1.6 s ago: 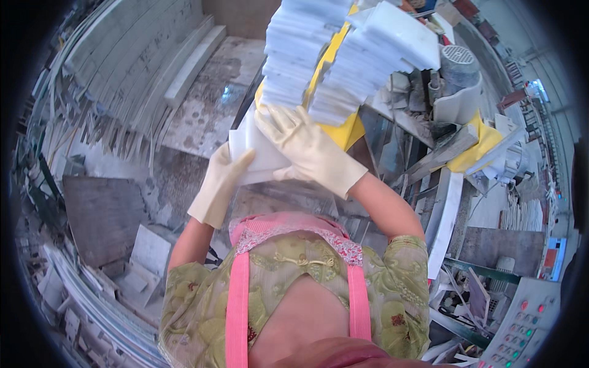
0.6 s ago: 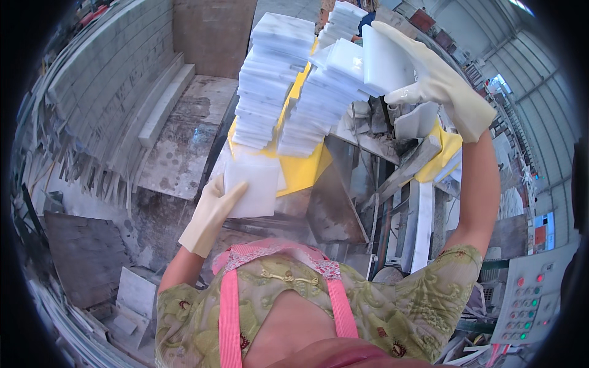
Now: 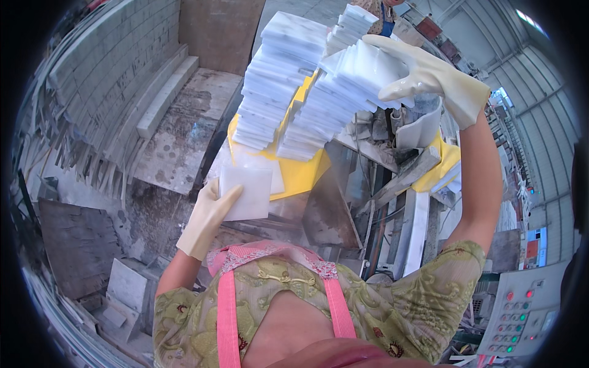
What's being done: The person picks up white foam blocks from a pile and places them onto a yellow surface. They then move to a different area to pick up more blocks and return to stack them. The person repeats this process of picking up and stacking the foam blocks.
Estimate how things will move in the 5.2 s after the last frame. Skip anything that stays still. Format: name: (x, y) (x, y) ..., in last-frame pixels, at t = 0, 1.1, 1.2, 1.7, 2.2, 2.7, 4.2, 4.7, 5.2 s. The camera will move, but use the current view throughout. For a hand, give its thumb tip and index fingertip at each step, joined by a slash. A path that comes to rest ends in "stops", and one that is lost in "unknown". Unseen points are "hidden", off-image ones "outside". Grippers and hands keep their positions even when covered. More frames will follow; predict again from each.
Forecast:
small stack of white square tiles: (382, 66) hidden hidden hidden (356, 66) stops
bunch of white square tiles: (246, 192) (219, 193) (219, 193) (244, 168) (252, 178) (251, 174) (252, 173) (255, 170) (265, 172)
white square tile: (269, 172) (256, 176) (256, 176) (263, 175) hidden hidden hidden hidden hidden
few white square tiles: hidden hidden hidden hidden (413, 291) (399, 298) (417, 277) (291, 182) (289, 182)
left hand: (239, 186)/(238, 182) (214, 185)/(215, 188) (215, 184)/(216, 188) (252, 163)/(248, 171) (261, 174)/(243, 168) (260, 171)/(245, 165) (261, 173)/(248, 166) (268, 168)/(253, 169) (282, 172)/(266, 163)
right hand: (385, 99)/(360, 40) (263, 187)/(249, 162) (262, 187)/(247, 161) (249, 202)/(256, 149) (292, 205)/(300, 183) (392, 304)/(394, 313) (415, 271)/(413, 275) (263, 180)/(274, 179) (261, 202)/(274, 184)

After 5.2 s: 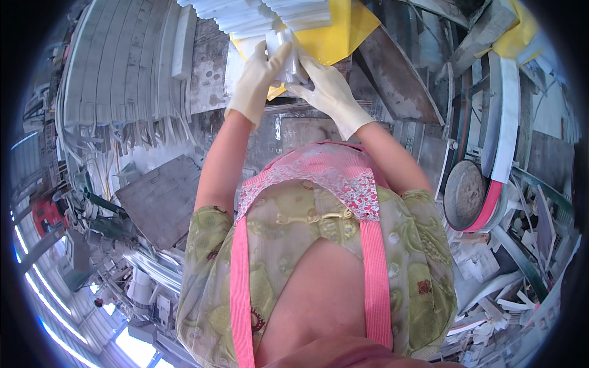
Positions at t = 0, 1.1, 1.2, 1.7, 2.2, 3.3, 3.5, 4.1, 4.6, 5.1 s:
bunch of white square tiles: (280, 55) (277, 55) (276, 53) (271, 55) (278, 53) (263, 54) (263, 54) (263, 57) (271, 59) (269, 57)
few white square tiles: hidden hidden hidden hidden hidden hidden hidden (487, 193) (491, 186) (493, 175)
left hand: (292, 48)/(280, 45) (290, 52)/(264, 53) (292, 52)/(266, 52) (293, 54)/(264, 52) (296, 52)/(264, 51) (278, 46)/(258, 51) unknown
right hand: (289, 89)/(300, 63) (295, 53)/(279, 31) (292, 54)/(275, 29) (299, 48)/(293, 40) (297, 51)/(277, 30) (407, 81)/(408, 72) (495, 189)/(490, 183) (479, 193)/(485, 204) (480, 197)/(499, 189) (481, 181)/(503, 170)

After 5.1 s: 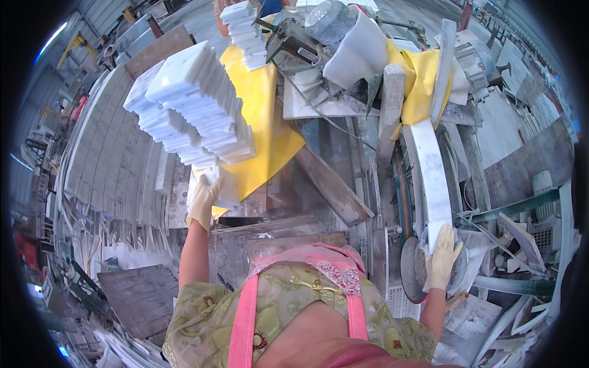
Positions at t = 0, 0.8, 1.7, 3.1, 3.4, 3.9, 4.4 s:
bunch of white square tiles: (218, 185) (220, 184) (229, 181) (230, 179) (218, 176) (225, 185) (223, 186)
few white square tiles: (440, 236) (357, 193) hidden hidden hidden hidden hidden
left hand: (222, 178)/(211, 178) (228, 176)/(216, 179) (242, 181)/(218, 175) (241, 181)/(217, 172) (233, 181)/(213, 166) (228, 184)/(211, 174) (226, 183)/(208, 170)
right hand: (430, 247)/(447, 226) (362, 197)/(359, 189) (246, 188)/(242, 168) (246, 204)/(240, 163) (225, 194)/(229, 161) (428, 254)/(446, 228) (433, 232)/(446, 212)

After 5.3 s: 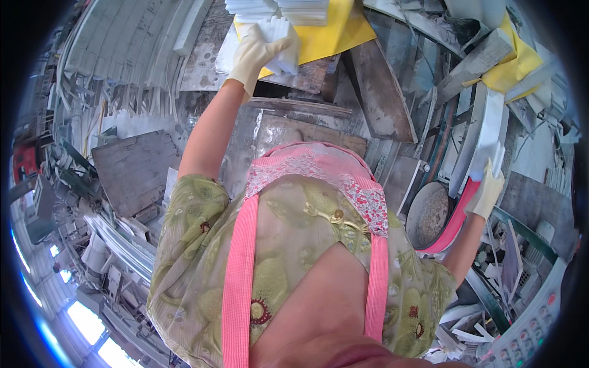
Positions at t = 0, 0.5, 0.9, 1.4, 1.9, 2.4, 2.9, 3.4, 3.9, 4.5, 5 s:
bunch of white square tiles: (278, 44) (283, 43) (287, 42) (287, 42) (286, 41) (282, 42) (267, 41) (263, 44) (259, 44) (263, 43) (281, 44)
few white square tiles: (486, 162) (315, 45) (298, 41) hidden hidden hidden hidden hidden hidden hidden hidden
few white square tiles: hidden hidden hidden hidden hidden hidden (483, 164) (483, 164) (476, 156) (488, 127) (412, 83)
left hand: (290, 43)/(260, 31) (298, 42)/(264, 33) (306, 55)/(259, 22) (301, 56)/(265, 25) (298, 55)/(267, 30) (296, 55)/(265, 28) (288, 51)/(265, 28) (264, 48)/(236, 20) (262, 46)/(237, 19) (271, 48)/(249, 22) (292, 51)/(260, 24)
right hand: (489, 157)/(486, 160) (301, 52)/(307, 51) (296, 75)/(304, 44) (311, 40)/(304, 21) (301, 62)/(301, 26) (291, 77)/(297, 18) (269, 78)/(287, 28) (464, 121)/(466, 109) (465, 163)/(482, 152) (481, 142)/(488, 126) (423, 87)/(419, 83)

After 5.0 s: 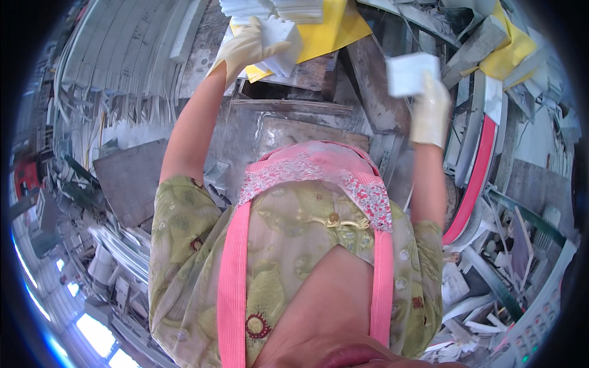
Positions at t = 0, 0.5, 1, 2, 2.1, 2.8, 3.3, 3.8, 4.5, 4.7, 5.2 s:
bunch of white square tiles: (279, 44) (286, 42) (286, 44) (282, 53) (280, 52) (278, 50) (287, 42) (270, 58) (166, 89) (171, 80) (180, 70)
few white square tiles: (412, 75) (300, 42) hidden hidden hidden hidden hidden hidden hidden hidden hidden
left hand: (290, 50)/(256, 25) (297, 51)/(261, 23) (306, 64)/(252, 26) (251, 64)/(240, 67) (254, 62)/(240, 64) (298, 62)/(240, 44) (300, 57)/(265, 27) (263, 75)/(235, 30) (162, 99)/(155, 73) (164, 90)/(168, 65) (179, 69)/(186, 62)
right hand: (423, 77)/(419, 74) (287, 47)/(303, 39) (316, 51)/(315, 46) (282, 22)/(268, 29) (283, 22)/(269, 29) (285, 20)/(272, 30) (298, 22)/(285, 24) (288, 34)/(277, 34) (173, 75)/(173, 80) (173, 78)/(178, 75) (181, 71)/(185, 65)

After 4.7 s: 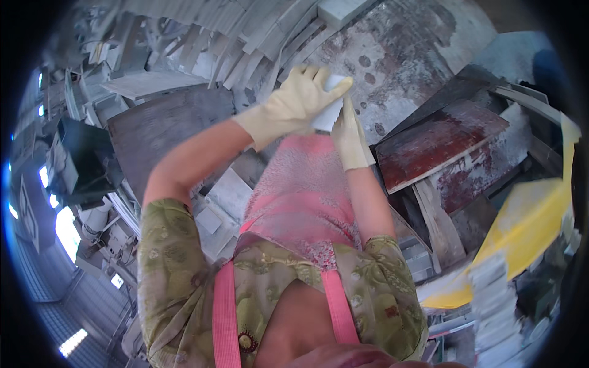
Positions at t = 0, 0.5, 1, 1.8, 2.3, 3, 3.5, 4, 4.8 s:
bunch of white square tiles: (327, 103) (325, 44) (323, 33) (317, 38) (315, 39) (316, 39) (315, 33) stops
left hand: (310, 121)/(349, 83) (325, 40)/(345, 42) (320, 30)/(338, 25) (282, 93)/(283, 87) (286, 38)/(297, 37) (289, 48)/(296, 51) (291, 61)/(294, 66) stops
right hand: (333, 102)/(337, 86) (325, 45)/(335, 37) (327, 34)/(334, 30) (325, 24)/(335, 26) (338, 45)/(334, 45) (318, 42)/(327, 39) (301, 39)/(306, 28) (311, 40)/(322, 32) (316, 43)/(317, 53)

